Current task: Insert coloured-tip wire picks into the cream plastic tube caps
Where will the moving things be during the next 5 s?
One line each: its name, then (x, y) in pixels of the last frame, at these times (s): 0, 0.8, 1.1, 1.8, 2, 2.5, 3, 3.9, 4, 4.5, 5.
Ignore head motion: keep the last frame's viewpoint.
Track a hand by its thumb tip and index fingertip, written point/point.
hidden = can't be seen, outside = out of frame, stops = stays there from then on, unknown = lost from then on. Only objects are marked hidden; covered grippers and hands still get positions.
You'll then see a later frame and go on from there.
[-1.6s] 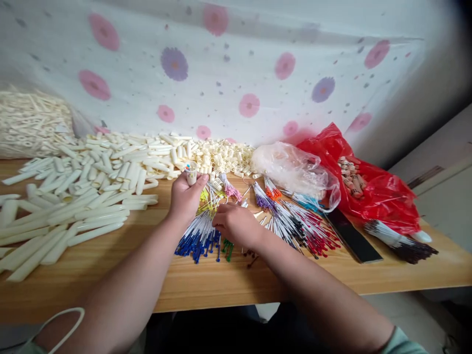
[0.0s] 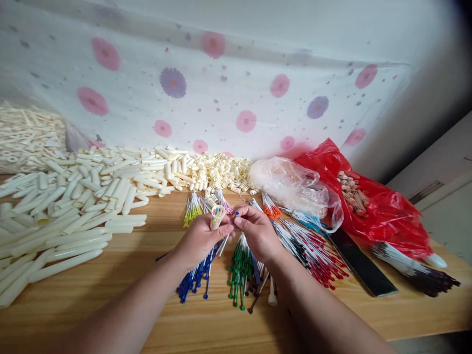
cream plastic tube: (217, 217) (220, 230) (222, 233) (225, 233) (227, 233) (232, 220) (234, 218) (238, 234) (238, 234) (243, 244) (248, 242)
blue-tipped pick: (229, 232) (290, 224) (270, 243) (254, 239) (249, 235) (237, 223) (239, 219) hidden hidden hidden hidden
left hand: (234, 225)/(234, 233) (235, 227)/(229, 233) (238, 227)/(233, 235) (239, 227)/(233, 235) (238, 228)/(233, 233) (227, 222)/(231, 214) (227, 220)/(226, 211) (241, 240)/(235, 244) (241, 241)/(236, 246) (234, 247)/(236, 253) (239, 247)/(237, 249)
right hand: (235, 221)/(238, 220) (317, 227)/(319, 223) (290, 261)/(288, 256) (267, 251)/(263, 248) (258, 244)/(253, 241) (253, 226)/(249, 225) (253, 219)/(250, 222) (262, 259)/(255, 261) (259, 258)/(251, 258) (243, 250)/(244, 251) (248, 262)/(244, 259)

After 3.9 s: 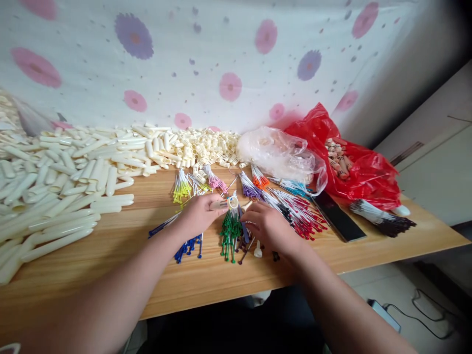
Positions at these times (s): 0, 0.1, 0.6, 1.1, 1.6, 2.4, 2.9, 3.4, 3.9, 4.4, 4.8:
cream plastic tube: (224, 204) (225, 204) (231, 212) (236, 210) (216, 191) (210, 196) (210, 198) (214, 198) (216, 196) (218, 192) (221, 190)
green-tipped pick: hidden hidden hidden hidden (237, 212) (227, 196) (250, 178) (249, 197) (242, 188) (232, 192) (226, 191)
left hand: (227, 208)/(222, 212) (228, 209)/(224, 214) (223, 215)/(225, 221) (227, 216)/(226, 218) (228, 202)/(226, 209) (226, 201)/(223, 208) (221, 196)/(221, 198) (226, 197)/(220, 198) (223, 197)/(221, 192) (212, 193)/(219, 186) (216, 194)/(215, 185)
right hand: (248, 223)/(242, 225) (246, 222)/(238, 223) (231, 217)/(233, 218) (235, 226)/(232, 224) (238, 210)/(244, 207) (231, 190)/(233, 194) (265, 183)/(263, 182) (262, 214)/(257, 208) (256, 198)/(253, 194) (242, 197)/(236, 192) (242, 192)/(239, 193)

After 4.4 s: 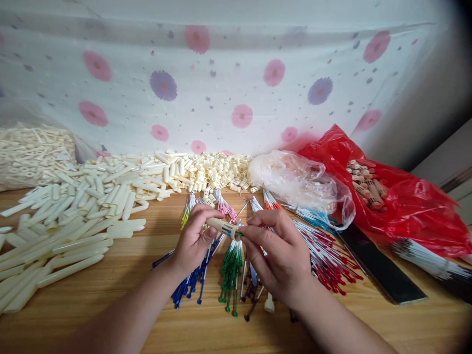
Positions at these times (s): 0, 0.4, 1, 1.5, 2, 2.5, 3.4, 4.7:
cream plastic tube: (223, 227) (225, 227) (225, 220) (217, 226) (219, 238) (219, 237) (204, 235) (216, 234)
left hand: (216, 230)/(225, 219) (220, 231)/(221, 219) (219, 225)/(220, 219) (233, 236)/(225, 227) (231, 236)/(226, 241) (231, 235)/(225, 241) (233, 234)/(232, 246) (230, 230)/(228, 232)
right hand: (248, 239)/(240, 233) (247, 232)/(243, 234) (289, 212)/(285, 210) (275, 274)/(274, 281) (264, 258)/(267, 264) (270, 260)/(274, 267) (232, 230)/(236, 231) (247, 257)/(239, 254)

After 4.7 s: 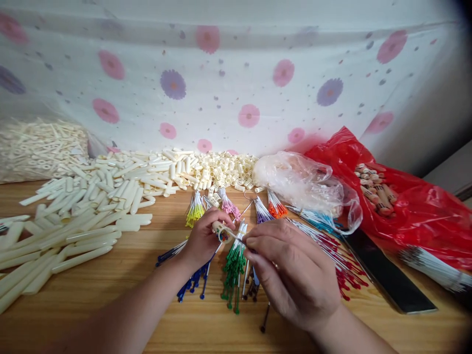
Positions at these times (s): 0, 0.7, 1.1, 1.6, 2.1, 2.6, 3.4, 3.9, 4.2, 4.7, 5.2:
cream plastic tube: (221, 231) (232, 229) (235, 228) (231, 222) (235, 228) (231, 227) (218, 227) (211, 222) (214, 230) (215, 230) (220, 236)
brown-tipped pick: (237, 238) (242, 230) (240, 230) (236, 223) hidden hidden hidden hidden hidden hidden hidden
black-tipped pick: hidden hidden hidden hidden hidden hidden (240, 229) (233, 246) (242, 231) (237, 244) (230, 240)
left hand: (234, 227)/(232, 229) (239, 235)/(237, 223) (232, 232)/(233, 222) (229, 224)/(227, 218) (235, 236)/(230, 234) (238, 235)/(229, 232) (241, 240)/(235, 253) (241, 236)/(241, 246) (242, 235)/(241, 244) (234, 225)/(231, 232) (235, 226)/(233, 237)
right hand: (253, 254)/(245, 250) (256, 237)/(245, 230) (258, 232)/(253, 235) (254, 231)/(244, 230) (317, 274)/(312, 277) (306, 268)/(302, 267) (251, 234)/(243, 219) (249, 230)/(242, 219) (250, 230)/(249, 232) (267, 274)/(246, 262) (248, 265)/(231, 251)

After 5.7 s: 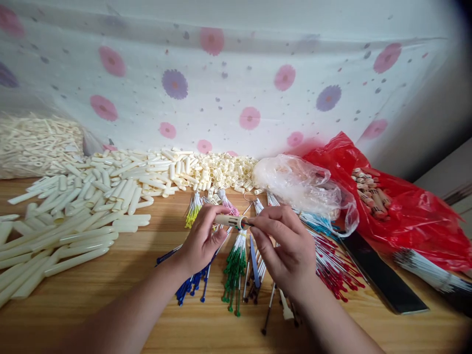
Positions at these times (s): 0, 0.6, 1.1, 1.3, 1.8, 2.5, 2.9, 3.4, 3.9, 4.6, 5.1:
cream plastic tube: (230, 221) (230, 222) (226, 215) (228, 217) (231, 221) (225, 225) (218, 226) (219, 225) (223, 227) (226, 223) (227, 223)
black-tipped pick: (243, 222) (237, 224) (232, 216) (234, 217) (239, 222) hidden hidden hidden hidden hidden hidden
blue-grey tweezers: (254, 260) (254, 260) (254, 260) (254, 260) (254, 260) (254, 260) (260, 252) (277, 232) (259, 228) (263, 228) (268, 228)
left hand: (229, 230)/(232, 214) (225, 223)/(225, 215) (220, 217)/(220, 212) (223, 219)/(222, 213) (225, 223)/(221, 214) (237, 232)/(225, 235) (233, 232)/(221, 236) (235, 232)/(225, 235) (238, 234)/(229, 238) (232, 227)/(229, 231) (235, 230)/(231, 234)
right hand: (256, 231)/(246, 224) (251, 227)/(248, 230) (250, 225)/(243, 219) (249, 224)/(243, 221) (248, 221)/(248, 226) (255, 254)/(253, 262) (246, 262)/(252, 266) (274, 237)/(280, 233) (270, 235)/(269, 231) (272, 235)/(272, 229) (279, 235)/(278, 232)

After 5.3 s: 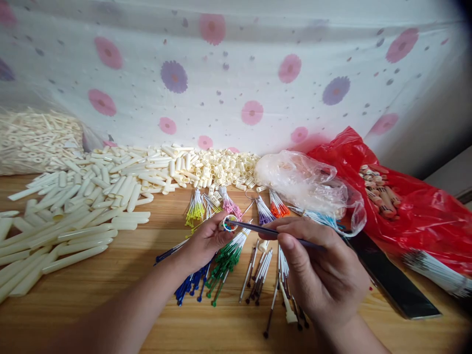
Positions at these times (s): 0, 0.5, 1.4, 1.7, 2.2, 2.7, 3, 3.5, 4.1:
cream plastic tube: (228, 223) (227, 224) (221, 216) (229, 224) (228, 232) (225, 230) (227, 231) (227, 231) (226, 224)
blue-grey tweezers: (271, 232) (273, 234) (267, 271) (266, 278) (257, 276) stops
left hand: (236, 231)/(232, 235) (238, 231)/(232, 236) (236, 223)/(231, 226) (242, 231)/(234, 235) (240, 235)/(230, 239) (239, 235)/(229, 241) (241, 236)/(230, 241) (240, 236)/(229, 241) (245, 238)/(240, 242)
right hand: (279, 238)/(276, 236) (283, 241)/(283, 239) (309, 278)/(304, 273) (262, 313)/(256, 293) (340, 264)/(336, 263) (339, 261)/(337, 268) (341, 258)/(337, 262) (330, 249)/(326, 253) (288, 235)/(290, 242)

